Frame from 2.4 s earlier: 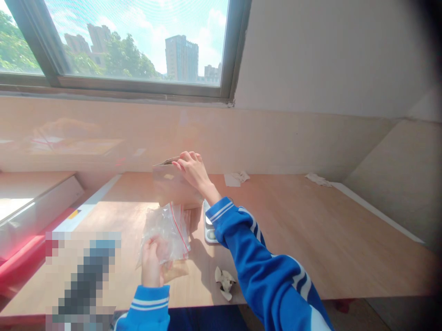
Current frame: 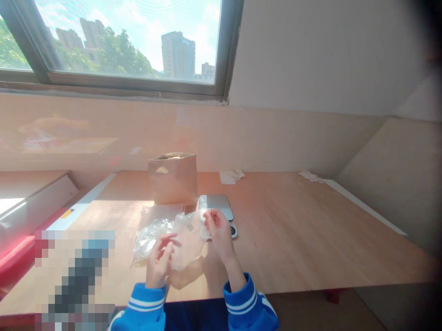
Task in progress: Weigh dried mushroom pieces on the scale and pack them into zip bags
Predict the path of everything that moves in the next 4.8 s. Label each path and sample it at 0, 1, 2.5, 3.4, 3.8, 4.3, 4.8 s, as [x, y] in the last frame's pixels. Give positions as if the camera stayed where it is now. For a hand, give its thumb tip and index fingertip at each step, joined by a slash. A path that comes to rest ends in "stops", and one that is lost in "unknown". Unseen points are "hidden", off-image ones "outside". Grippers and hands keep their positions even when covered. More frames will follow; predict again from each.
clear zip bag with red seal: [185, 237] [164, 227] [188, 231] stops
left hand: [171, 241]/[173, 237] [145, 203]/[138, 205] [185, 231]/[182, 222] [176, 228]/[178, 229] [180, 167]/[179, 161] [185, 159]/[176, 159] [188, 157]/[177, 163]
right hand: [209, 212]/[207, 221] [191, 252]/[190, 252] [234, 231]/[224, 231] [258, 204]/[252, 203] [254, 206]/[249, 206] stops

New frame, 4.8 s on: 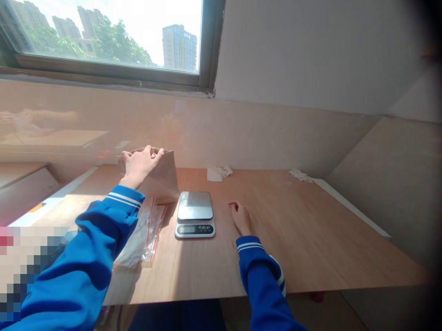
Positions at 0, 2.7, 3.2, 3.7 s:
brown dried mushroom pieces with dark tips: hidden hidden [156, 144] [207, 210]

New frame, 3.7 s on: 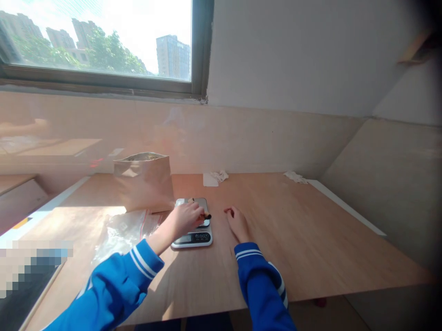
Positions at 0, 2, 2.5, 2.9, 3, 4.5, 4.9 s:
brown kraft paper pouch: [144, 183] [148, 193] [149, 196] [145, 188] [144, 184] stops
round dried mushroom piece: hidden hidden hidden hidden [148, 155] [182, 218] [182, 218]
left hand: [202, 219]/[200, 215] [143, 181]/[157, 178] [144, 191]/[160, 189] unknown

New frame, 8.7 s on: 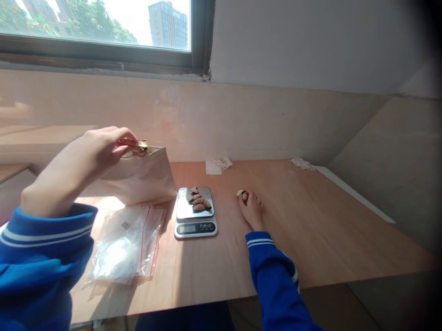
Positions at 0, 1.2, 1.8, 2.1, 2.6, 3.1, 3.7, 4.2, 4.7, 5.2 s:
clear zip bag with red seal: [126, 245] [126, 245] [126, 245] [126, 245] [126, 245] [126, 245] [119, 253] [145, 255] [145, 229] [143, 229]
long dried mushroom slice: [136, 145] [196, 211] [180, 210] [188, 206] stops
dark-tipped dried mushroom piece: hidden [209, 213] [227, 198] [227, 199] [229, 201] stops
left hand: [138, 147]/[135, 146] [190, 216]/[193, 214] [179, 210]/[175, 209] [183, 208]/[183, 209] [150, 217]/[154, 212] [148, 239]/[149, 231] [150, 240]/[151, 222] [147, 230]/[143, 233] [139, 222]/[137, 214] [138, 223]/[137, 215]
right hand: [242, 197]/[244, 192] [211, 218]/[209, 214] [232, 203]/[229, 198] [233, 206]/[228, 199] [236, 206]/[229, 200] [239, 204]/[231, 205] [216, 233]/[208, 231] [191, 227]/[194, 224] [213, 214]/[213, 204] [210, 211]/[215, 206]

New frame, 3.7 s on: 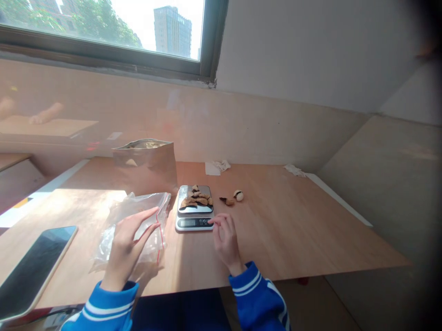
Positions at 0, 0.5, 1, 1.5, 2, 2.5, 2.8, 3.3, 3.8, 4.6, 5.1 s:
clear zip bag with red seal: [140, 228] [163, 230] [158, 215] [158, 216] [158, 218] [159, 219] stops
small dried mushroom pieces: [195, 189] [195, 189] [195, 189] [195, 189] [195, 189] [195, 189] [195, 189] [195, 189] [195, 189] [192, 196] [169, 197]
brown dried mushroom pieces with dark tips: [204, 200] [204, 200] [204, 200] [204, 200] [215, 197] [170, 211] hidden hidden hidden hidden hidden
long dried mushroom slice: [189, 202] [189, 202] [189, 202] [189, 202] [189, 202] [191, 204] [193, 206] [196, 200] [167, 199] hidden hidden
left hand: [157, 227]/[158, 212] [156, 217]/[152, 220] [147, 211]/[144, 205] stops
right hand: [216, 226]/[209, 223] [194, 218]/[196, 216] [213, 209]/[213, 200] [210, 207]/[214, 203] [212, 198]/[215, 197] [170, 210]/[175, 204] [195, 211]/[195, 204] [199, 206]/[200, 203] [175, 208]/[170, 202] [190, 197]/[189, 191] [172, 191]/[175, 197]

